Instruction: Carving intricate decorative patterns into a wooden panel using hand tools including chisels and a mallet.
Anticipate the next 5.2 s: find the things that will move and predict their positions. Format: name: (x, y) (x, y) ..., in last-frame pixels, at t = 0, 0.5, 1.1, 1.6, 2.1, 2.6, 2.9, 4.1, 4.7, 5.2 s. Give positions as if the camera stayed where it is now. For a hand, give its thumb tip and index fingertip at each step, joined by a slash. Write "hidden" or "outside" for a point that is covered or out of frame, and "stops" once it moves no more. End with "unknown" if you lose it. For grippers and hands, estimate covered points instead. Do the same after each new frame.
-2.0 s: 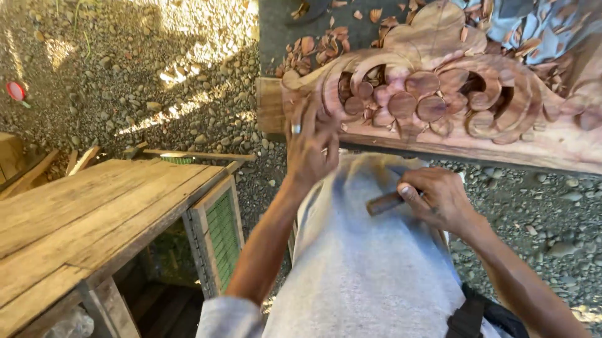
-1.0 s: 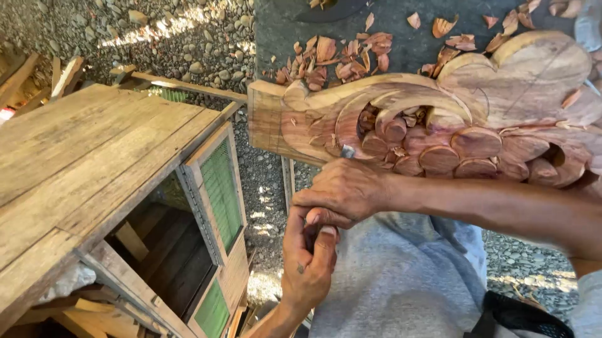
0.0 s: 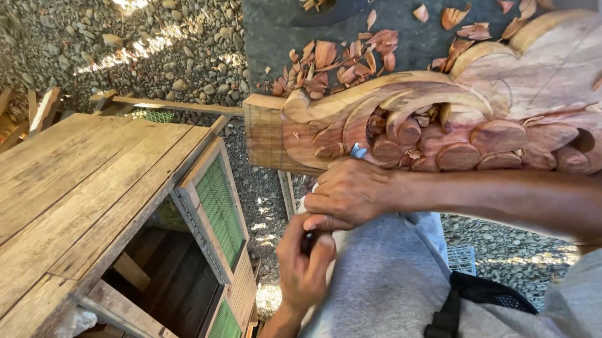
narrow chisel with dark brown handle: (331, 200) (330, 189) (330, 201) (335, 190) (329, 208) (323, 191) (323, 201) (327, 208) (326, 215) (323, 218)
left hand: (318, 239)/(315, 231) (323, 236)/(312, 225) (331, 232)/(326, 234) (326, 215)/(317, 222) (326, 236)/(322, 239) (310, 212)/(301, 216) (320, 229)/(316, 231) (324, 236)/(318, 242) (328, 245)/(326, 239) (328, 246)/(326, 246)
right hand: (311, 229)/(329, 208) (308, 223)/(327, 205) (317, 237)/(334, 211) (312, 220)/(330, 201) (316, 238)/(331, 214) (303, 218)/(319, 197) (312, 230)/(316, 205) (313, 239)/(332, 214) (315, 259)/(328, 224) (312, 254)/(327, 224)

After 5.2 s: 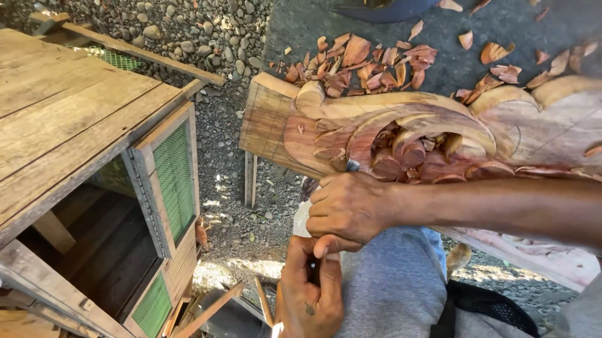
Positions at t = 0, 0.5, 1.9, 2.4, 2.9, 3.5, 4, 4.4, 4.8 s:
narrow chisel with dark brown handle: (331, 221) (328, 205) (329, 208) (328, 202) (333, 213) (329, 202) (333, 203) (330, 189) (323, 210)
left hand: (331, 250)/(328, 250) (325, 233)/(308, 243) (317, 241)/(309, 243) (317, 237)/(312, 241) (328, 241)/(320, 249) (321, 229)/(309, 235) (325, 233)/(313, 242) (320, 212)/(309, 214) (317, 236)/(310, 234)
right hand: (318, 257)/(333, 228) (304, 224)/(325, 216) (305, 235)/(327, 217) (306, 236)/(328, 216) (312, 234)/(334, 224) (306, 218)/(326, 211) (308, 227)/(330, 219) (310, 196)/(325, 200) (304, 237)/(320, 212)

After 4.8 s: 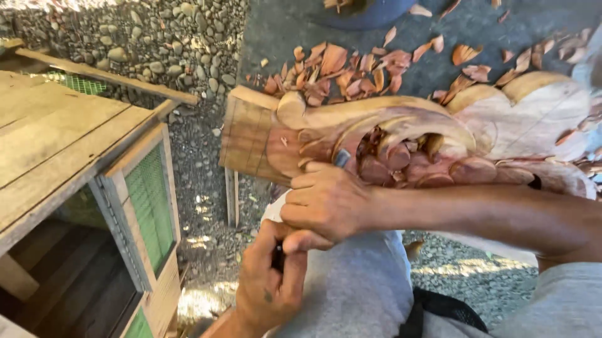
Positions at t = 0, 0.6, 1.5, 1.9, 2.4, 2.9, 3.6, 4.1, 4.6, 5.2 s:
narrow chisel with dark brown handle: (309, 210) (317, 211) (317, 173) (315, 198) (322, 174) (316, 187) (317, 169) (319, 193) (324, 193) (329, 182)
left hand: (303, 237)/(295, 236) (308, 240)/(307, 228) (298, 204)/(293, 203) (304, 229)/(300, 225) (300, 200)/(295, 198) (302, 216)/(299, 208) (293, 196)/(289, 192) (309, 226)/(305, 224) (317, 224)/(314, 220) (319, 213)/(316, 208)
right hand: (289, 240)/(305, 212) (316, 262)/(311, 214) (291, 241)/(302, 191) (313, 260)/(304, 207) (291, 238)/(304, 187) (303, 250)/(298, 194) (279, 213)/(305, 173) (313, 258)/(313, 205) (316, 252)/(314, 200) (318, 249)/(314, 192)

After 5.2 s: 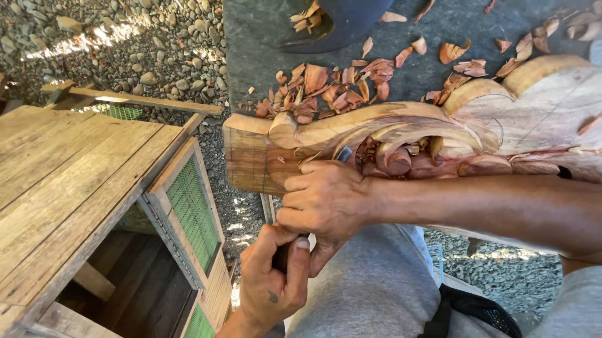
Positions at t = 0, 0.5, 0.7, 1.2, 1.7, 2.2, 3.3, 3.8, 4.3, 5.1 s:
narrow chisel with dark brown handle: (311, 209) (313, 193) (306, 203) (305, 224) (395, 292) (388, 293) (337, 239) (335, 225) (337, 219) (332, 223)
left hand: (302, 240)/(298, 237) (294, 223)/(291, 220) (294, 234)/(293, 229) (282, 259)/(286, 250) (375, 221)/(382, 187) (398, 208)/(396, 159) (339, 276)/(325, 268) (329, 253)/(326, 245) (329, 245)/(323, 241) (328, 252)/(323, 248)
right hand: (309, 271)/(298, 220) (293, 247)/(295, 206) (294, 262)/(288, 213) (293, 281)/(299, 239) (370, 311)/(387, 287) (368, 305)/(380, 286) (332, 280)/(334, 249) (335, 274)/(336, 239) (336, 265)/(331, 230) (329, 268)/(329, 232)

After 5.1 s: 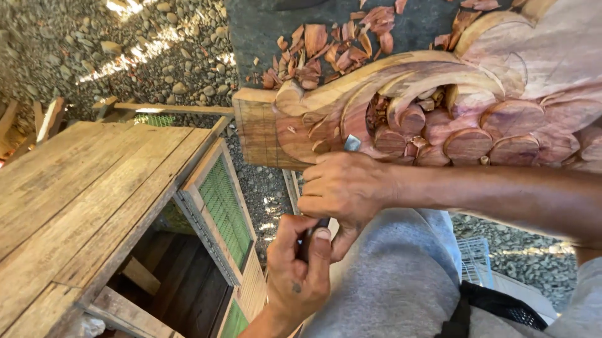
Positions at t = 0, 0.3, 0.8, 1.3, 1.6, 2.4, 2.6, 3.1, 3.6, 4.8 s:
narrow chisel with dark brown handle: (326, 200) (328, 197) (327, 197) (327, 198) (327, 202) (329, 201) (335, 180) (388, 240) (440, 240) hidden
left hand: (322, 230)/(317, 227) (323, 222)/(316, 222) (322, 222)/(315, 222) (319, 230)/(314, 227) (322, 235)/(316, 231) (323, 229)/(317, 227) (316, 211)/(312, 206) (319, 177)/(308, 141) (333, 192)/(337, 183) (342, 151)/(318, 104)
right hand: (328, 250)/(323, 209) (332, 246)/(322, 206) (326, 242)/(320, 206) (322, 250)/(319, 210) (323, 249)/(320, 209) (324, 252)/(322, 208) (320, 241)/(316, 197) (360, 276)/(382, 235) (413, 243)/(427, 227) unknown

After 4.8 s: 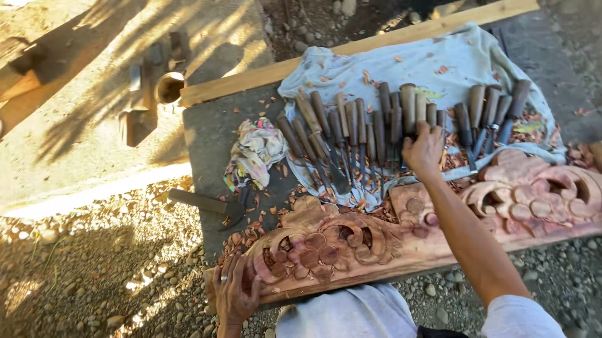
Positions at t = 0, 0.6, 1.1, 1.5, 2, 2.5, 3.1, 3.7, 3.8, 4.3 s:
wide chisel with gray-brown handle: hidden (444, 137) (354, 234) outside (237, 336) (239, 333) (240, 337) (242, 329) (239, 337) outside
left hand: (258, 278)/(242, 255) (245, 273)/(237, 260) (255, 282)/(251, 267) outside outside outside/(230, 337) outside outside outside outside
right hand: (410, 136)/(422, 120) (430, 148)/(452, 124) (384, 226)/(379, 205) outside/(255, 333) outside/(234, 326) outside/(237, 323) outside/(239, 325) outside/(240, 323) outside/(239, 324) outside/(240, 321)

